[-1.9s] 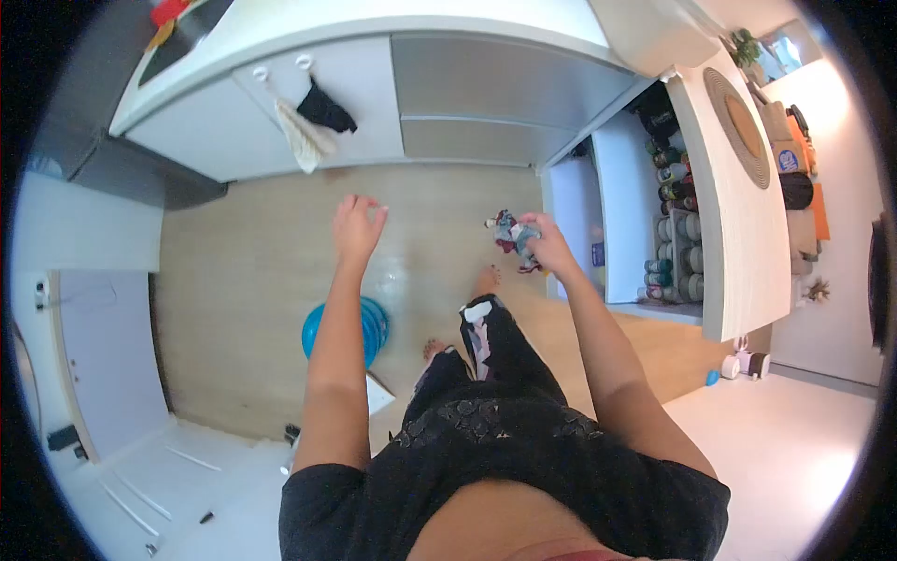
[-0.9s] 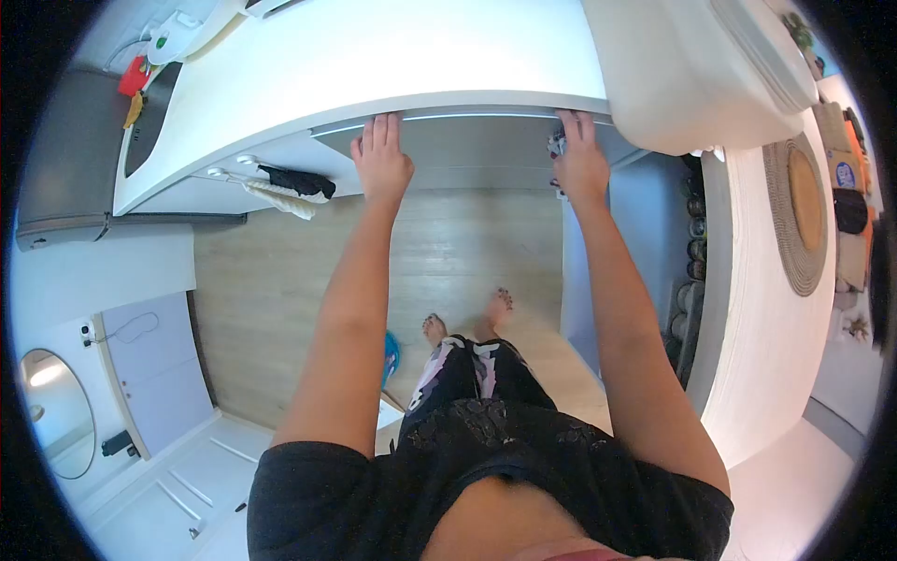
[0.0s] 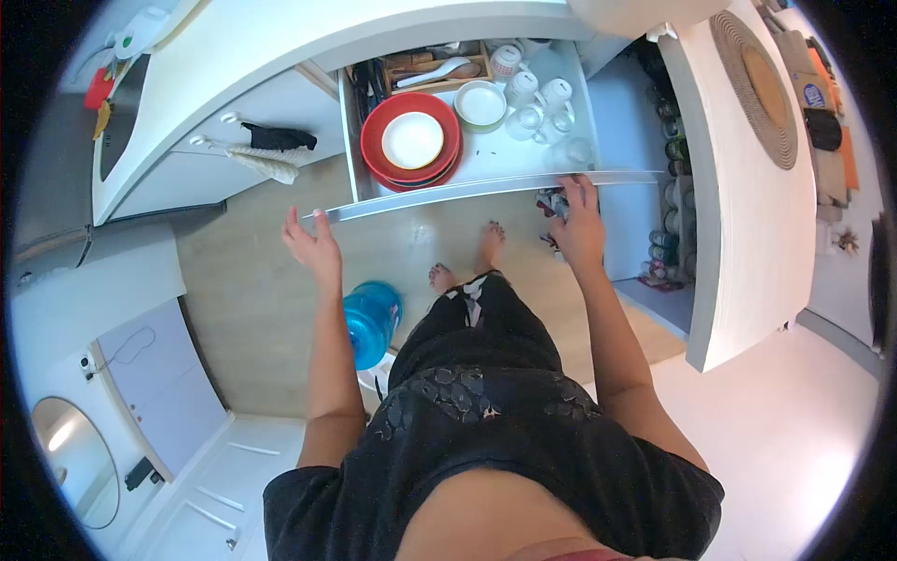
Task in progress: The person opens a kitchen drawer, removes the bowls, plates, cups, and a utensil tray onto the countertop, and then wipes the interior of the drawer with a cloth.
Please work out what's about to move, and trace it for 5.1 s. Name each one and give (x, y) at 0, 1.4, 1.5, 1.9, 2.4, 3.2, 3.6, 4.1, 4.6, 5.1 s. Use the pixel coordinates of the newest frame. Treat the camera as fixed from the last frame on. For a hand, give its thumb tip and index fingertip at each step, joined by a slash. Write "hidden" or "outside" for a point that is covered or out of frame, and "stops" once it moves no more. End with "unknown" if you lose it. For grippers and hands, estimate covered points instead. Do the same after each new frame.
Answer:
kitchen drawer: (474, 133) (471, 145) (471, 145) (460, 142) (459, 154) (447, 127) stops
patterned cloth: (552, 210) (744, 167) stops
stack of red plates and bowls: (411, 140) (411, 140) (411, 140) (411, 140) (411, 140) (411, 140) (412, 157) (425, 176) (427, 175) (427, 183)
left hand: (317, 212)/(292, 206) (347, 153)/(346, 159) (356, 153)/(358, 165) (367, 182)/(365, 181) (368, 233)/(363, 235) (373, 192)/(374, 193) (375, 163)/(388, 160) (378, 179)/(387, 179) (380, 165)/(394, 164) (375, 163)/(392, 161)
right hand: (562, 218)/(565, 180) (762, 135)/(779, 134) (687, 95)/(685, 87) (508, 179)/(516, 181) (504, 208)/(514, 219) (486, 172)/(484, 176) (468, 167)/(467, 170) (472, 171)/(469, 176) (473, 158)/(455, 164) (466, 154)/(459, 156)

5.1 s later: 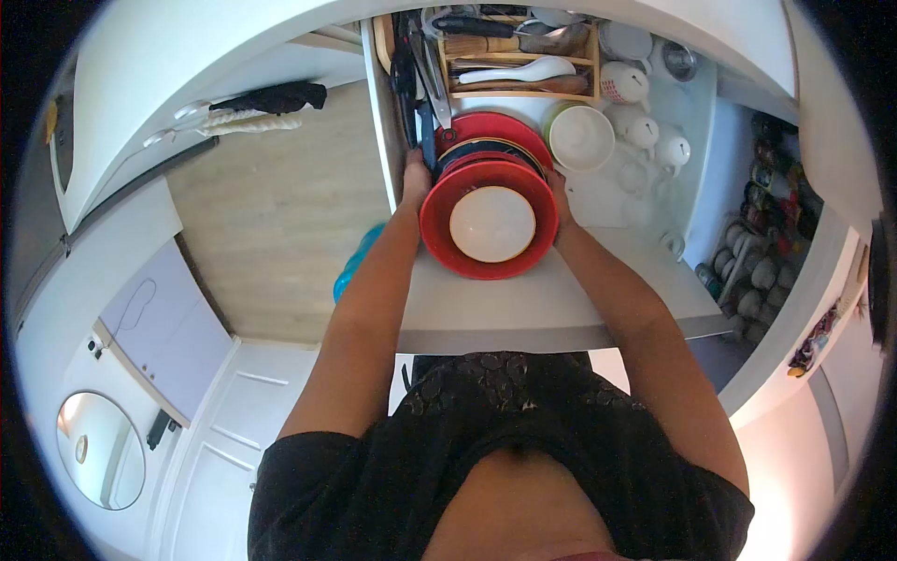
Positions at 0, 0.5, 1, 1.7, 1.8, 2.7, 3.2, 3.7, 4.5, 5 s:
stack of red plates and bowls: (489, 203) (507, 217) (549, 248) (562, 355) (552, 347) hidden hidden hidden hidden hidden
green and white bowls: (579, 137) (579, 137) (579, 137) (579, 137) (579, 137) (579, 137) (579, 137) (579, 137) (569, 155) hidden
left hand: (414, 147)/(437, 144) (424, 156)/(461, 154) (454, 177)/(486, 176) (401, 251)/(395, 201) (391, 246)/(384, 195) unknown
right hand: (544, 162)/(532, 156) (559, 164)/(538, 162) (599, 175)/(578, 170) (637, 248)/(623, 191) (633, 244)/(623, 181) unknown

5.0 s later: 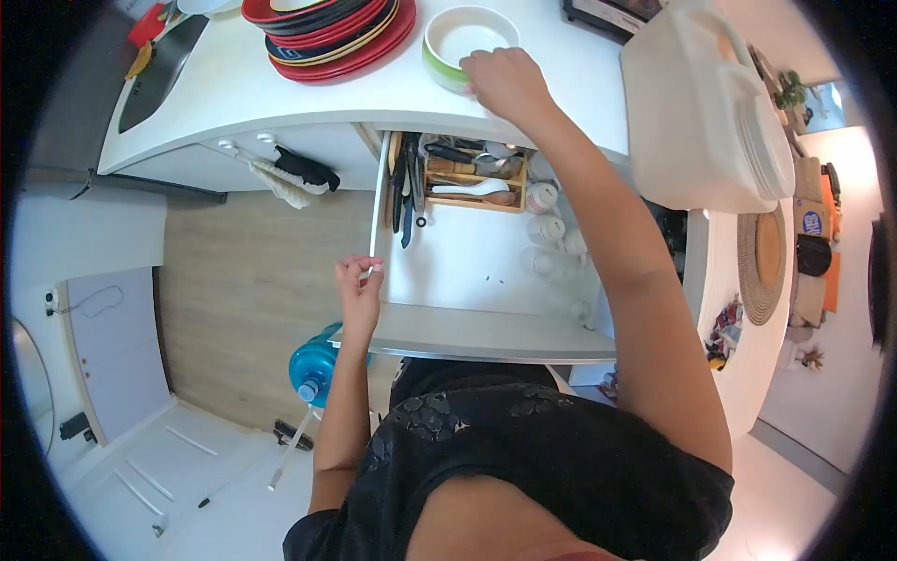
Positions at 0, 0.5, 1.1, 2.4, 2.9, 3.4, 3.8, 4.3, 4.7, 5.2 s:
stack of red plates and bowls: (329, 28) (326, 17) (281, 27) (229, 54) (223, 46) stops
green and white bowls: (468, 46) (446, 40) (428, 34) (333, 17) (334, 2) stops
clear glass mug: (538, 261) (538, 261) (538, 261) (538, 261) (538, 261) (538, 261) (553, 265) (518, 256) (465, 100) (536, 22)
tall clear glass jar: (577, 309) (577, 309) (577, 309) (577, 309) (577, 309) (577, 302) (577, 296) (590, 303) (635, 167) (613, 37)
left hand: (377, 266)/(377, 262) (357, 58)/(375, 54) (252, 83)/(273, 66) (155, 97)/(176, 95) (324, 152)/(316, 141) (528, 275)/(537, 254) (544, 270)/(560, 259) (497, 273)/(519, 247) (448, 121)/(469, 58) (531, 18)/outside
right hand: (472, 84)/(474, 75) (464, 74)/(460, 35) (423, 68)/(465, 5) (325, 2)/outside (562, 262)/(569, 251) (561, 324)/(575, 289) (572, 308)/(575, 290) (605, 326)/(615, 303) (654, 208)/(686, 170) (619, 14)/outside

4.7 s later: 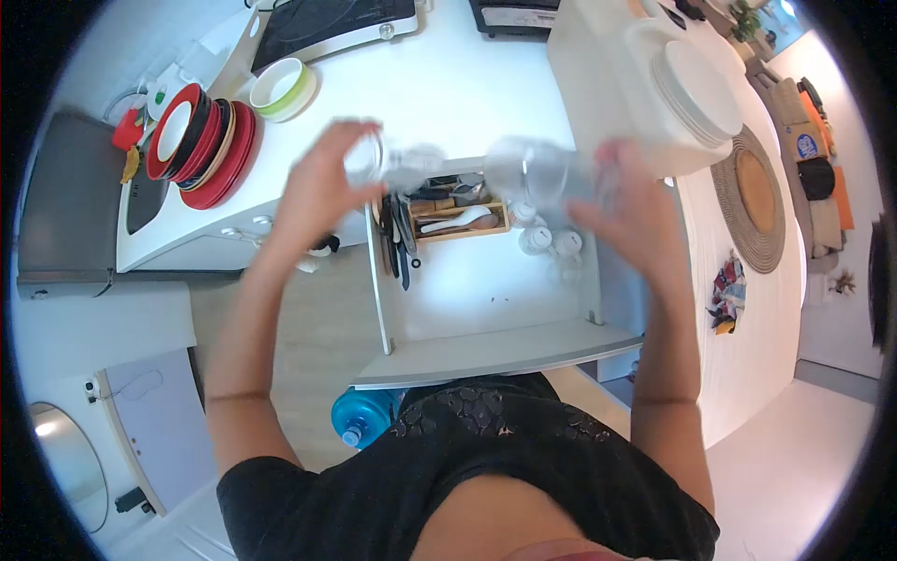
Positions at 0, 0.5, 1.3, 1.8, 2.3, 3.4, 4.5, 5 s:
clear glass mug: (392, 163) (449, 57) hidden hidden hidden (448, 40) stops
tall clear glass jar: (544, 174) (514, 46) hidden hidden hidden (511, 52) stops
white mug with lettering: (535, 240) (535, 240) (535, 240) (541, 238) (532, 243) (390, 64) hidden hidden
clear glass mug: (569, 269) (569, 269) (569, 269) (566, 273) (569, 268) (454, 89) stops
white mug with small red heart: (566, 243) (566, 243) (566, 243) (566, 243) (566, 243) hidden (512, 250) (375, 104)
left hand: (381, 186)/(380, 129) (441, 57)/(442, 24) (486, 65)/(470, 22) (535, 249)/(549, 229) (526, 254)/(540, 244) (392, 53)/(377, 29) (330, 210)/(323, 208) (304, 266)/(303, 264)
right hand: (575, 205)/(602, 155) (510, 24)/outside (516, 83)/(530, 64) (557, 287)/(571, 259) (563, 289)/(566, 259) (482, 173)/(485, 157) (522, 266)/(519, 232) (372, 104)/(372, 64)

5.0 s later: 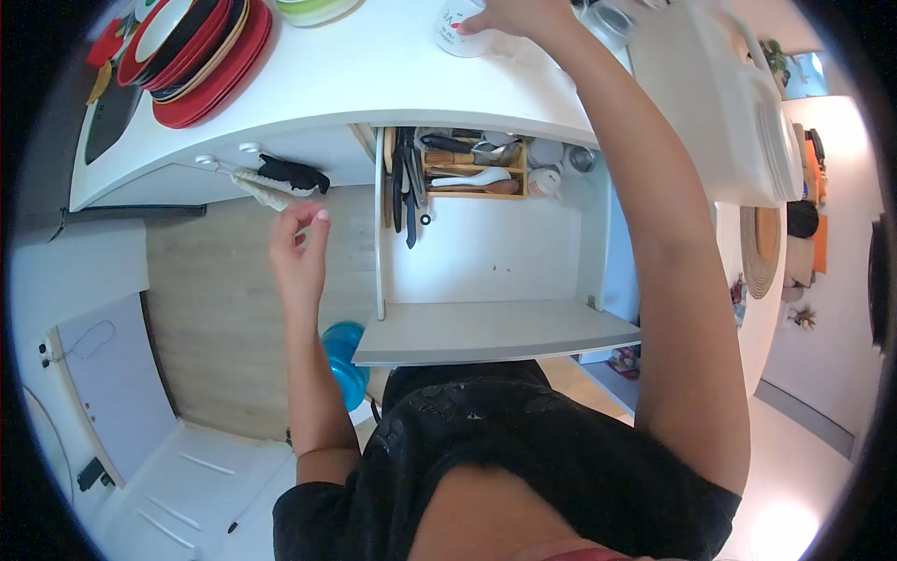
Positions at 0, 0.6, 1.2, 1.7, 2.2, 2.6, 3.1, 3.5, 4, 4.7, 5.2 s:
white mug with small red heart: (462, 28) hidden hidden (482, 12) stops
white mug with rows of red hearts: (544, 182) (544, 182) (547, 177) (558, 201) (569, 97) (576, 85) (591, 76) stops
frosted translucent mug: hidden hidden (580, 189) (600, 218) (638, 113) (612, 71) (641, 76) (641, 65) stops
pale blue-white mug: (545, 151) (545, 151) (545, 151) (545, 151) (545, 151) (545, 151) (545, 151) (545, 151) (551, 155) (441, 160) (384, 16)
white mug with metallic end: (580, 160) (580, 160) (580, 160) (580, 160) (580, 160) (580, 160) (580, 160) (580, 160) (591, 171) (620, 75) outside
left hand: (322, 215)/(318, 211) (352, 208)/(346, 204) (549, 192)/(561, 175) (554, 214)/(571, 196) (567, 122)/(603, 77) (586, 98)/(613, 60) (608, 93)/(623, 45) (560, 181)/(565, 161) (552, 169)/(551, 138) (450, 192)/(419, 114) (392, 32)/outside
right hand: (468, 27)/outside (521, 102)/(533, 70) (574, 206)/(580, 177) (604, 241)/(611, 205) (666, 150)/(674, 94) (633, 84)/(632, 38) (652, 92)/(662, 69) (570, 184)/(592, 171) (579, 182)/(602, 161) (620, 118)/(637, 42) outside

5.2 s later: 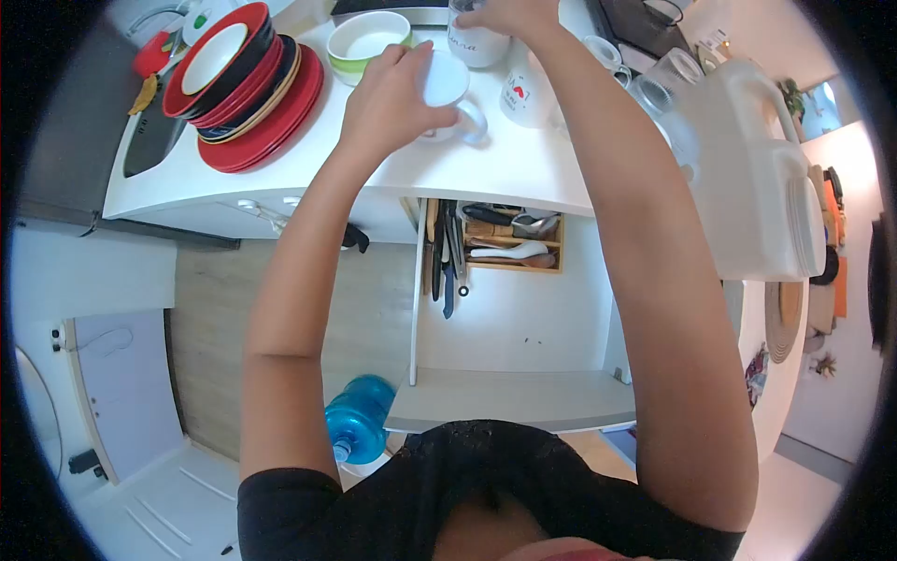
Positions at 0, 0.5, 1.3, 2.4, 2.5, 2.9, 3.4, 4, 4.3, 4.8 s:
pale blue-white mug: (443, 93) (472, 98) hidden hidden hidden (500, 92) hidden hidden hidden hidden
small clear glass: hidden hidden hidden (582, 249) (584, 268) (424, 172) (356, 116) stops
pale bottle with steel cap: hidden hidden (622, 234) (617, 268) (614, 286) (578, 218) (409, 88) hidden hidden hidden
left hand: (452, 113)/(425, 45) (481, 85)/(461, 34) (555, 316)/(558, 305) (589, 261)/(595, 247) (589, 282)/(595, 266) (462, 204)/(434, 164) (366, 95)/(336, 52) (383, 359)/(382, 351) (422, 445)/(427, 426) (417, 445)/(422, 429)
right hand: (461, 27)/outside (566, 43)/(583, 8) (609, 232)/(637, 221) (605, 278)/(618, 257) (605, 300)/(615, 273) (582, 231)/(617, 152) (395, 57)/(445, 1) (568, 366)/(578, 356) (583, 414)/(586, 423) (576, 399)/(580, 403)

